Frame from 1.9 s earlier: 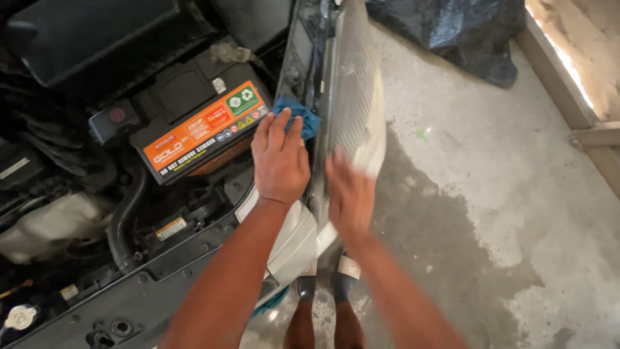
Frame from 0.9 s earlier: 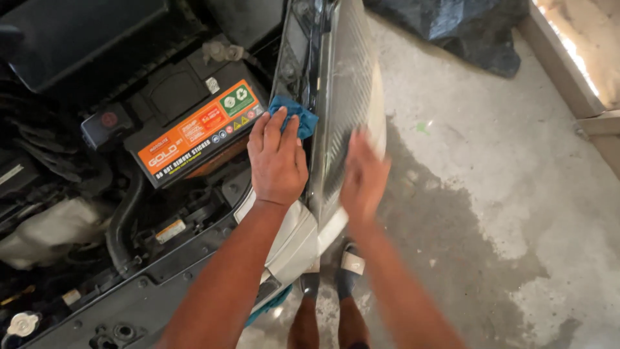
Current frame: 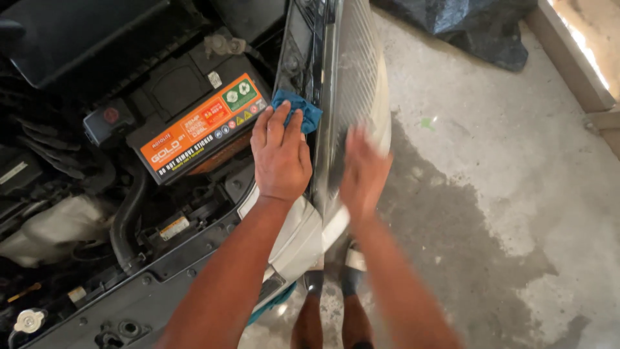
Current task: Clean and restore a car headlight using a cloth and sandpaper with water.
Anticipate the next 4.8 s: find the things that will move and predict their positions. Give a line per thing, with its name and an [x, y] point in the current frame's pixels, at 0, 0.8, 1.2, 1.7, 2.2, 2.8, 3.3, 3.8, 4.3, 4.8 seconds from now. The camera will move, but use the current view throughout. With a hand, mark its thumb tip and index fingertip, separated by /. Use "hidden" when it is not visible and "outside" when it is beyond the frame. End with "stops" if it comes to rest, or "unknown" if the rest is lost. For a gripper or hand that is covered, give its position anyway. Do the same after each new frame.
blue cloth: [298, 111] [300, 110] [301, 110] [297, 128] [363, 17] [346, 177] [316, 85] stops
dark folded sandpaper: [342, 160] hidden hidden [351, 95] [356, 163] [406, 182] [353, 134] [370, 92] [349, 162] [351, 170]
left hand: [302, 138]/[298, 111] [303, 136]/[299, 109] [305, 140]/[300, 112] [289, 141]/[290, 121] [344, 32]/[345, 7] [339, 219]/[353, 194] [310, 116]/[310, 88] stops
right hand: [353, 156]/[349, 138] [349, 128]/[346, 108] [353, 105]/[343, 81] [351, 122]/[337, 104] [354, 185]/[351, 167] [412, 172]/[407, 159] [346, 148]/[355, 131] [364, 106]/[368, 85] [345, 183]/[355, 162] [340, 183]/[354, 173]

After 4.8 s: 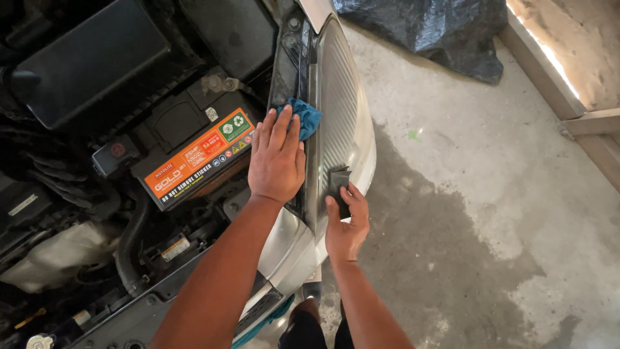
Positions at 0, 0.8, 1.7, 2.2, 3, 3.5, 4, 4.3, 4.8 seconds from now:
dark folded sandpaper: [339, 187] [354, 94] [344, 136] [338, 127] [345, 118] [338, 123] [338, 128] [328, 52] [337, 57]
right hand: [330, 199]/[342, 190] [350, 112]/[350, 113] [349, 145]/[351, 137] [343, 137]/[347, 122] [350, 131]/[348, 113] [345, 134]/[338, 113] [341, 140]/[332, 119] [336, 92]/[331, 68] [346, 85]/[345, 64]

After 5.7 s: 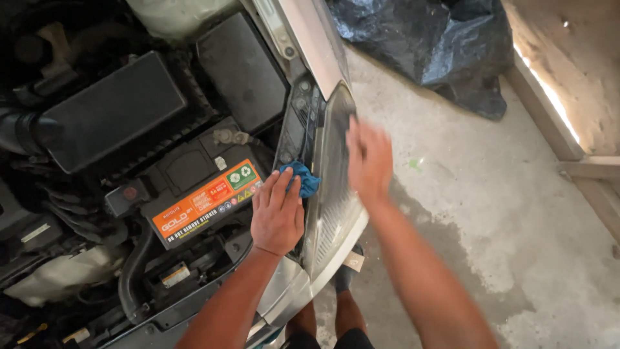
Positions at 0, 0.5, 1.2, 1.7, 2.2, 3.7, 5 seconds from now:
blue cloth: [302, 180] [326, 138] [328, 227] [331, 115] [328, 113] [327, 113] [324, 109]
dark folded sandpaper: [353, 128] [366, 221] [393, 223] [369, 145] [358, 124] [352, 119] [355, 129]
left hand: [299, 203]/[297, 179] [316, 153]/[313, 135] [332, 256]/[348, 231] [337, 139]/[328, 113] [334, 138]/[326, 112] stops
right hand: [348, 145]/[350, 128] [365, 233]/[368, 220] [396, 222]/[398, 206] [366, 160]/[370, 140] [362, 139]/[360, 120] [355, 130]/[352, 107] [361, 138]/[356, 120]

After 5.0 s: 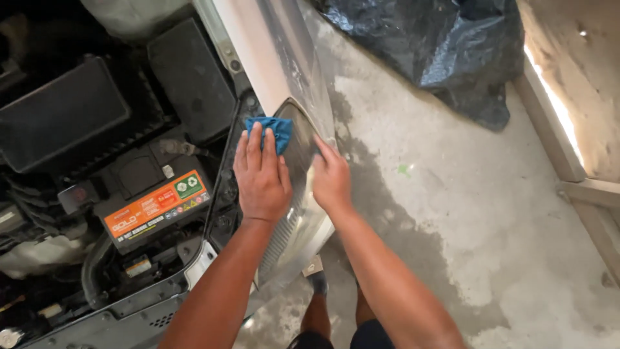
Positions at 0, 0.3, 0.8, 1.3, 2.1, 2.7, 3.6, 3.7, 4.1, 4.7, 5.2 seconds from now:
blue cloth: [271, 133] [274, 137] [274, 136] [274, 137] [270, 143] [270, 140] [272, 138] [274, 138] [275, 138] [276, 142] [290, 146]
dark folded sandpaper: [317, 148] [331, 178] [312, 147] [300, 129] [310, 146] [328, 169] [331, 167] [325, 155] [323, 155] [334, 174] [333, 196]
left hand: [283, 162]/[269, 133] [282, 161]/[269, 133] [282, 163]/[270, 135] [280, 167]/[269, 139] [281, 167]/[268, 138] [282, 165]/[269, 138] [284, 166]/[270, 140] [283, 166]/[271, 139] [284, 167]/[272, 139] [286, 166]/[273, 139] [315, 164]/[313, 138]
right hand: [321, 158]/[319, 138] [327, 177]/[325, 157] [313, 159]/[313, 136] [303, 152]/[303, 126] [314, 159]/[313, 136] [325, 172]/[325, 155] [332, 172]/[332, 158] [329, 167]/[328, 153] [327, 166]/[327, 151] [330, 174]/[329, 159] [333, 200]/[335, 185]

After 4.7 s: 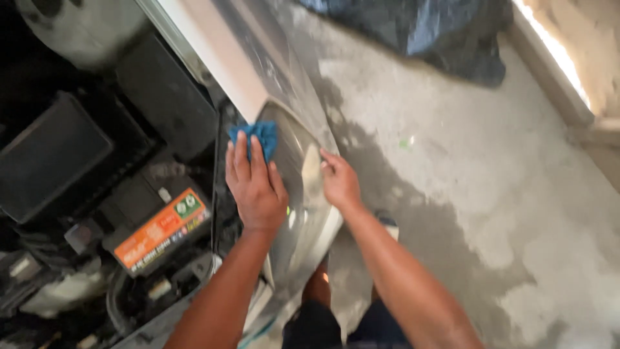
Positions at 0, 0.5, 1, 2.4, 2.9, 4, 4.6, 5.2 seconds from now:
blue cloth: [256, 139] [272, 141] [321, 188] [272, 164] [275, 161] [274, 164] [273, 159] [274, 165]
dark folded sandpaper: [324, 160] [325, 183] [378, 204] [331, 162] [329, 205] [335, 167] [332, 165] [330, 167]
left hand: [270, 162]/[252, 137] [300, 154]/[294, 128] [335, 217]/[329, 198] [286, 182]/[273, 157] stops
right hand: [319, 161]/[316, 146] [326, 186]/[326, 171] [378, 195]/[377, 180] [330, 163]/[331, 149] [326, 206]/[329, 192] [335, 169]/[334, 156] [332, 169]/[335, 155] [327, 162]/[325, 147]

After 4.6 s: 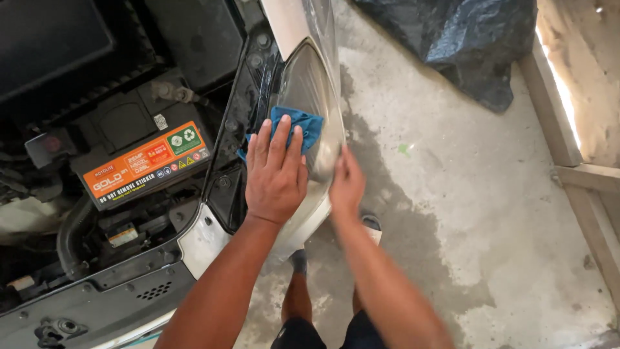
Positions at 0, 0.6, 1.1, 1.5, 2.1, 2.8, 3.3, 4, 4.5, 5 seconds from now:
blue cloth: [293, 130] [294, 137] [292, 133] [292, 133] [294, 126] [292, 131] [289, 93] [288, 163] [260, 145] [259, 146]
dark folded sandpaper: [341, 158] [341, 158] [327, 172] [326, 170] [338, 111] [322, 152] [347, 194] [354, 165] [305, 149] [314, 126]
left hand: [302, 159]/[297, 128] [302, 159]/[298, 129] [304, 160]/[298, 131] [302, 159]/[298, 130] [305, 161]/[301, 132] [303, 159]/[299, 130] [342, 119]/[343, 86] [295, 198]/[300, 169] [265, 171]/[254, 141] [268, 173]/[255, 141]
right hand: [341, 162]/[345, 148] [339, 152]/[341, 136] [328, 171]/[330, 152] [328, 165]/[331, 148] [338, 132]/[338, 113] [322, 155]/[322, 135] [347, 199]/[348, 184] [348, 164]/[352, 152] [301, 167]/[303, 146] [305, 150]/[314, 123]

